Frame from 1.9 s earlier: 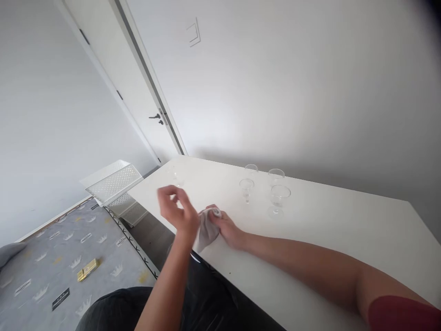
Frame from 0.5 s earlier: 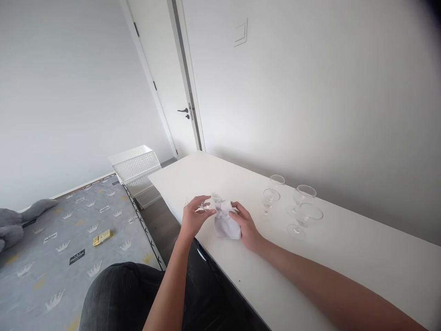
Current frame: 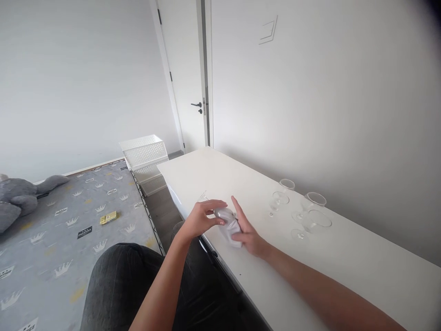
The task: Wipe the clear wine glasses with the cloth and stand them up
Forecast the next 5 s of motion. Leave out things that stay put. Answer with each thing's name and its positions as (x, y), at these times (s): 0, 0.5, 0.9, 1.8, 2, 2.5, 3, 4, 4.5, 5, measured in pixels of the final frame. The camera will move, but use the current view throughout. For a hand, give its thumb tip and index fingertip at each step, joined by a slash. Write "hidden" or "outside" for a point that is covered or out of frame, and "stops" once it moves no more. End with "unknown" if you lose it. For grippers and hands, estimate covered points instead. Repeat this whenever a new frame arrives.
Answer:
light grey cloth: (229, 227) (229, 231) (224, 226) (233, 215) (234, 215) (232, 216) (229, 218) (237, 222) (232, 216) (242, 217)
clear wine glass: (218, 213) (217, 215) (216, 219) (226, 214) (218, 204) (232, 208) (231, 208) (226, 207) (222, 209) (231, 215)
left hand: (227, 223)/(228, 206) (223, 221)/(227, 208) (218, 215)/(220, 207) (213, 220)/(214, 223) (203, 215)/(202, 221) (231, 220)/(231, 219) (233, 222)/(232, 221) (226, 215)/(228, 225) (219, 215)/(217, 226) (228, 224)/(225, 236)
right hand: (234, 234)/(231, 201) (236, 233)/(229, 199) (229, 232)/(218, 209) (231, 213)/(231, 203) (236, 210)/(233, 208) (233, 217)/(230, 223) (230, 222)/(226, 225) (241, 212)/(233, 209) (244, 211)/(242, 212) (239, 214)/(230, 215)

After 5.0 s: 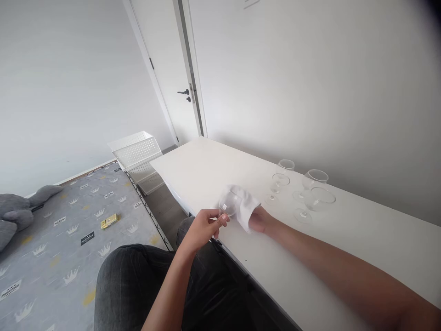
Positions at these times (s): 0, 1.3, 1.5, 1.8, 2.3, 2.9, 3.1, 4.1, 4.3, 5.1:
light grey cloth: (241, 205) (240, 203) (239, 203) (243, 205) (239, 207) (236, 213) (233, 217) (238, 203) (235, 211) (230, 252)
clear wine glass: (228, 205) (235, 209) (235, 206) (238, 212) (235, 212) (234, 216) hidden hidden hidden (228, 224)
left hand: (228, 213)/(226, 226) (240, 214)/(236, 231) (234, 218)/(230, 228) (241, 214)/(239, 232) (230, 222)/(233, 231) (222, 223)/(226, 230) (218, 222)/(221, 228) (244, 216)/(241, 230) (242, 222)/(246, 220) (238, 224)/(231, 207)
right hand: (238, 202)/(228, 205) (244, 207)/(237, 195) (242, 208)/(238, 191) (247, 208)/(238, 198) (236, 202)/(237, 202) (232, 210)/(231, 209) (228, 222)/(226, 215) (241, 196)/(232, 200) (230, 209)/(229, 204) (218, 237)/(223, 233)

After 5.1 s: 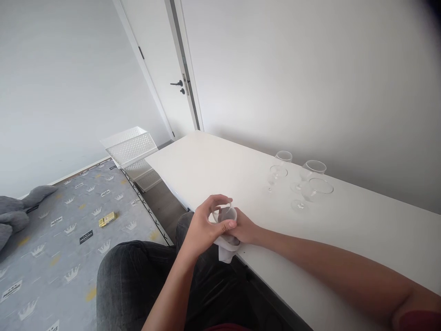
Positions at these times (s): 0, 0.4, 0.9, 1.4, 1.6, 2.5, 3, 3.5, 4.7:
light grey cloth: (227, 246) (240, 253) (240, 257) (220, 228) (230, 201) (236, 216) (241, 260) (262, 285) (258, 283)
clear wine glass: (225, 219) (216, 218) (212, 223) (202, 215) (186, 219) (210, 209) (203, 183) (255, 189) (260, 193)
left hand: (235, 219)/(227, 201) (230, 224)/(226, 212) (225, 223)/(220, 214) (217, 207)/(211, 206) (202, 208)/(192, 207) (228, 209)/(219, 203) (219, 177)/(208, 172) (280, 187)/(271, 184) (250, 172)/(249, 173)
right hand: (216, 232)/(221, 228) (225, 250)/(226, 250) (221, 251)/(227, 254) (222, 213)/(222, 219) (237, 189)/(230, 193) (231, 201)/(229, 209) (232, 263)/(226, 265) (263, 310)/(242, 301) (259, 303)/(244, 298)

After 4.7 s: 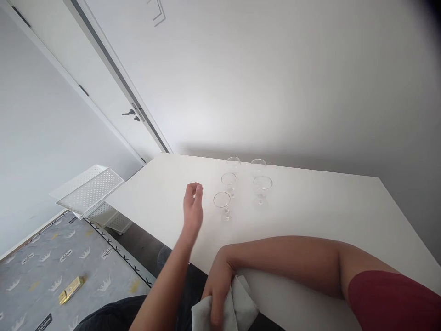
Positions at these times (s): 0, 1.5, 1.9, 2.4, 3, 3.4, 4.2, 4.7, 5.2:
clear wine glass: (223, 203) (223, 203) (223, 203) (227, 200) (185, 184) stops
clear wine glass: (229, 182) (229, 182) (229, 182) (229, 183) (177, 177) (169, 178) stops
wide clear wine glass: (262, 187) (262, 187) (262, 187) (262, 187) (262, 187) (262, 187) (262, 187) (262, 187) (274, 183)
left hand: (203, 189)/(205, 189) (215, 216)/(217, 206) (222, 226)/(226, 203) (240, 217)/(243, 196) (199, 191)/(191, 189) (192, 189)/(185, 190) (242, 218)/(238, 196) (259, 204)/(252, 181) (271, 198)/(261, 176)
right hand: outside outside outside outside outside outside outside outside (221, 327)/outside

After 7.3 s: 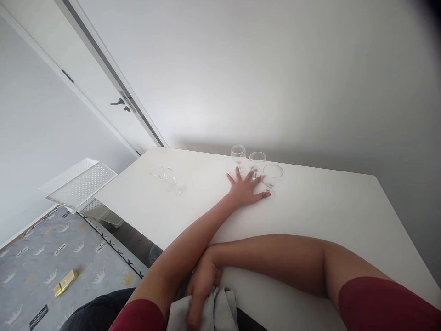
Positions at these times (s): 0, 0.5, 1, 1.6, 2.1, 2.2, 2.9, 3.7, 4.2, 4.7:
light grey cloth: (210, 311) (212, 322) outside (206, 326) (208, 319) (207, 321) (204, 323) outside outside (207, 329)
clear wine glass: (238, 154) (206, 179) (142, 207) (135, 194) (136, 191) (136, 192) (138, 192) hidden hidden hidden
clear wine glass: (257, 163) (222, 186) (159, 208) (147, 194) (150, 192) (149, 193) (151, 192) hidden hidden hidden
wide clear wine glass: (271, 175) (239, 198) (179, 214) (159, 198) (162, 196) (162, 196) (165, 205) stops
left hand: (270, 195)/(264, 175) (241, 215)/(237, 195) (189, 227)/(185, 209) (167, 214)/(169, 202) stops
right hand: (204, 325)/outside outside outside outside outside outside outside outside outside outside

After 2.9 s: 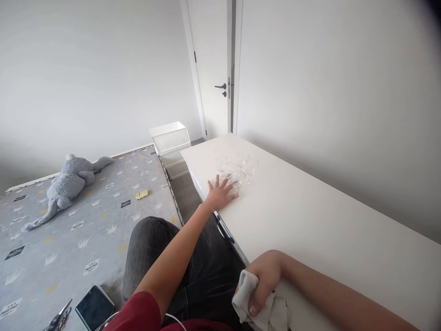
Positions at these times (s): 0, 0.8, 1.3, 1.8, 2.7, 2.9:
light grey cloth: (259, 303) (256, 308) (258, 312) (264, 309) (249, 307) (251, 308)
black smartphone: (96, 308) (96, 308) (94, 296) (92, 284) (144, 264) (147, 263)
right hand: (264, 325)/(248, 319) outside/(267, 321) outside/(263, 328) outside/(261, 329) outside/(260, 323) outside/(262, 320)

